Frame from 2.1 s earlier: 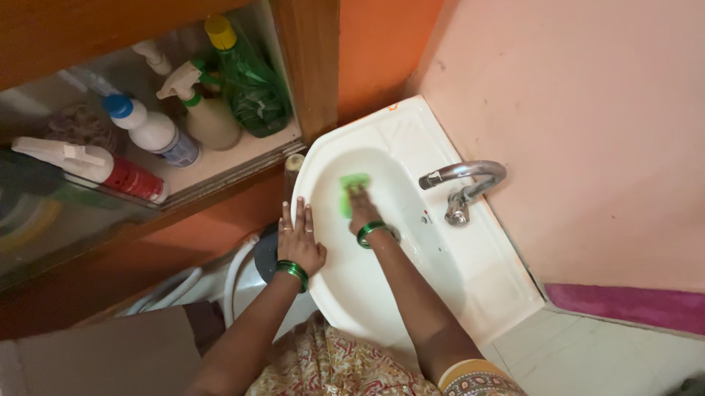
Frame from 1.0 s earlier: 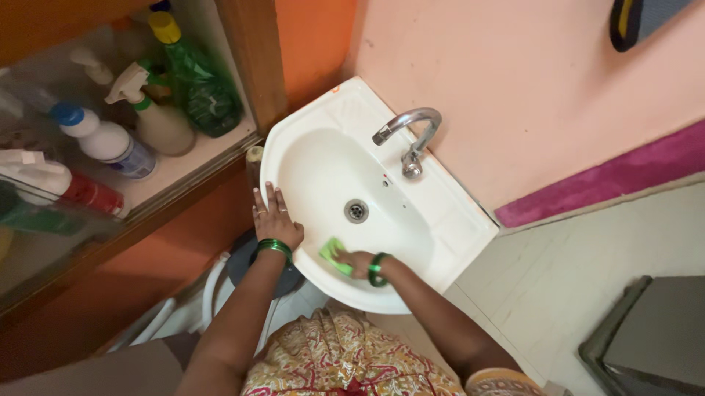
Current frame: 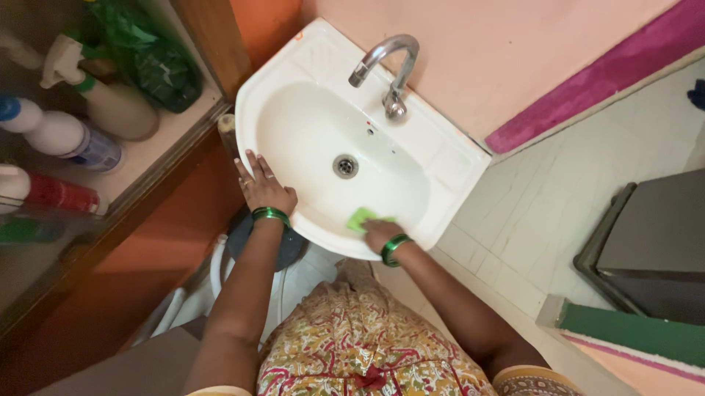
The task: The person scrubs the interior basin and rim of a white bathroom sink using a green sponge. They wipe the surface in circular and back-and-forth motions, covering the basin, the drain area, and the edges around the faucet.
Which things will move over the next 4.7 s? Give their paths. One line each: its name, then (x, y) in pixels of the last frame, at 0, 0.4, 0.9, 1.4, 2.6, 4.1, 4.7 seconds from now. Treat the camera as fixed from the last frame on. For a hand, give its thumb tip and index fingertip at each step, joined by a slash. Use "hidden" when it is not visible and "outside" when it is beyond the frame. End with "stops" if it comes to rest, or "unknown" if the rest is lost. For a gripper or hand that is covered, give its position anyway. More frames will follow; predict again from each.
green sponge: (363, 221) (395, 244) (350, 238) (429, 174) (398, 134) (301, 69) (318, 64)
left hand: (285, 187)/(255, 154) (285, 190)/(255, 156) (284, 187)/(255, 153) (282, 186)/(254, 153) (279, 182)/(252, 148) (276, 177)/(250, 142) (278, 175)/(251, 139)
right hand: (370, 235)/(366, 225) (405, 255)/(398, 254) (351, 247)/(354, 240) (427, 192)/(416, 182) (374, 178)/(386, 131) (276, 123)/(289, 72) (288, 92)/(308, 59)

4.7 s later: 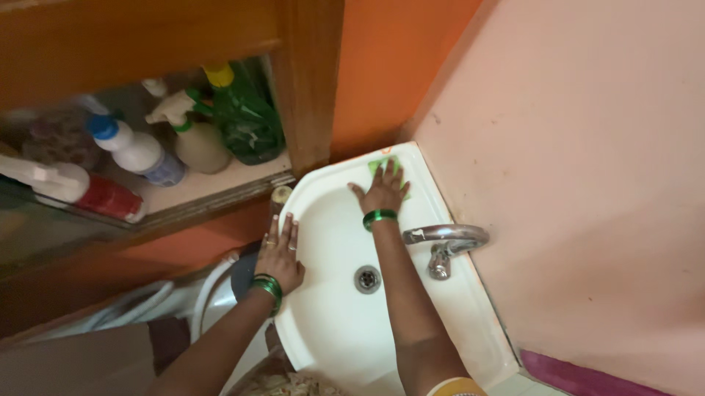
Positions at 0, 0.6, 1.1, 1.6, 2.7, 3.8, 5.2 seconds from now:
green sponge: (387, 175) (404, 178) (419, 222) (410, 242) (431, 280) (371, 222) (327, 287)
right hand: (347, 187)/(380, 165) (365, 192)/(404, 167) (373, 242)/(423, 218) (371, 270)/(414, 238) (404, 309)/(435, 273) (375, 245)/(372, 223) (344, 315)/(333, 285)

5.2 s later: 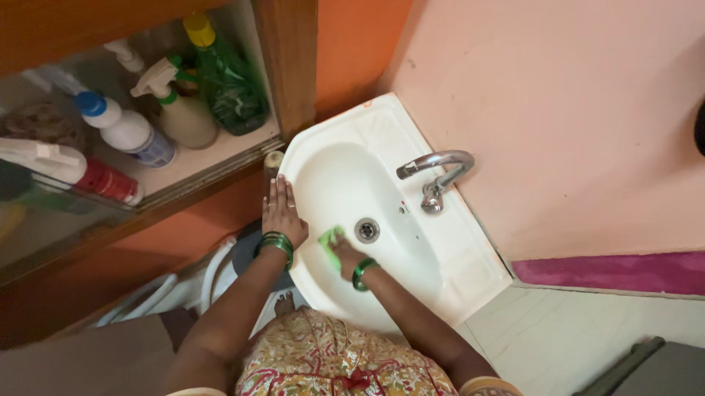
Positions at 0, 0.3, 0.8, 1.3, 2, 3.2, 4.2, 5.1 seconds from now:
green sponge: (332, 244) (376, 248) (365, 231) (365, 202) (320, 209) (336, 148) (383, 121) (389, 133)
right hand: (352, 267)/(337, 241) (367, 268)/(365, 242) (358, 259)/(350, 227) (357, 228)/(353, 196) (325, 235)/(322, 201) (333, 175)/(333, 154) (351, 152)/(380, 119) (363, 155)/(386, 128)

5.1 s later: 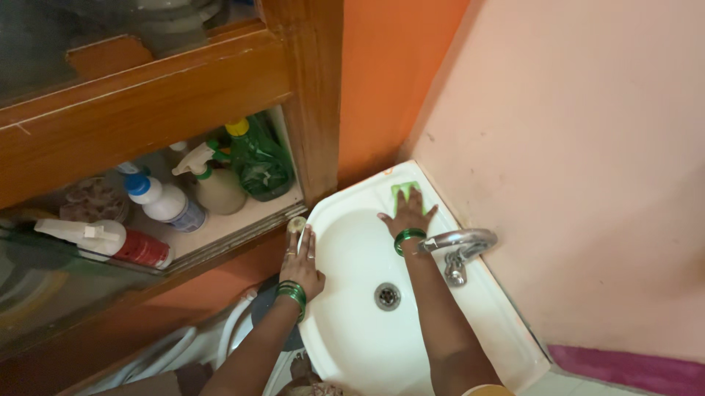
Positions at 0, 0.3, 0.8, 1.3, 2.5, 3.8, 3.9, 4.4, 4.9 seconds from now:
green sponge: (405, 196) (428, 244) (412, 201) (411, 194) (429, 214) (468, 306) (502, 295) (419, 238) (461, 226)
left hand: (316, 273)/(309, 232) (317, 273)/(310, 232) (316, 272)/(309, 231) (317, 272)/(309, 231) (319, 270)/(311, 230) (316, 278)/(311, 238) (317, 283)/(312, 244) stops
right hand: (379, 216)/(402, 191) (399, 271)/(429, 244) (369, 227)/(407, 192) (377, 213)/(409, 188) (390, 232)/(431, 211) (477, 322)/(476, 299) (505, 311)/(511, 288) (420, 247)/(419, 244) (482, 209)/(473, 217)

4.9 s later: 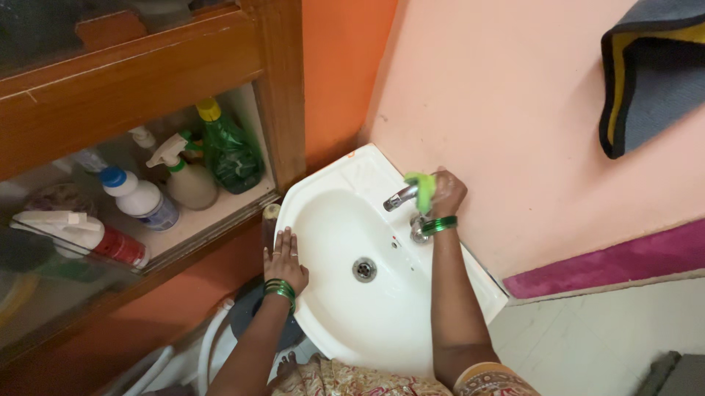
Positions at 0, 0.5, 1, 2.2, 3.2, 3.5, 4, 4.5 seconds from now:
green sponge: (423, 189) (432, 192) (445, 197) (442, 194) (427, 210) (413, 183) (434, 196) (404, 183)
right hand: (438, 170)/(432, 179) (434, 180)/(425, 179) (439, 180)/(428, 187) (442, 197)/(436, 182) (413, 200)/(427, 192) (414, 186)/(415, 180) (416, 198)/(424, 186) (413, 189)/(411, 180)

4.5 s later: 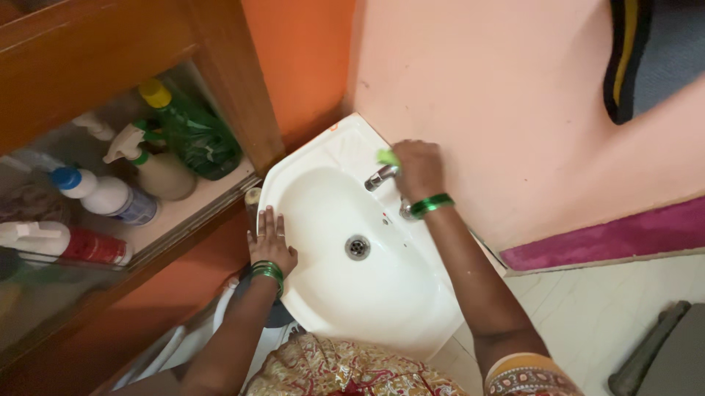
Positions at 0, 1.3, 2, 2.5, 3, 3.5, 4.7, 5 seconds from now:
green sponge: (389, 160) (438, 183) (448, 230) (448, 230) (448, 230) (430, 227) (427, 166) (425, 162)
right hand: (399, 165)/(396, 156) (425, 188)/(434, 174) (387, 204)/(414, 209) (397, 201)/(402, 204) (399, 200)/(402, 205) (425, 247)/(429, 218) (451, 148)/(430, 154) (436, 144)/(423, 150)

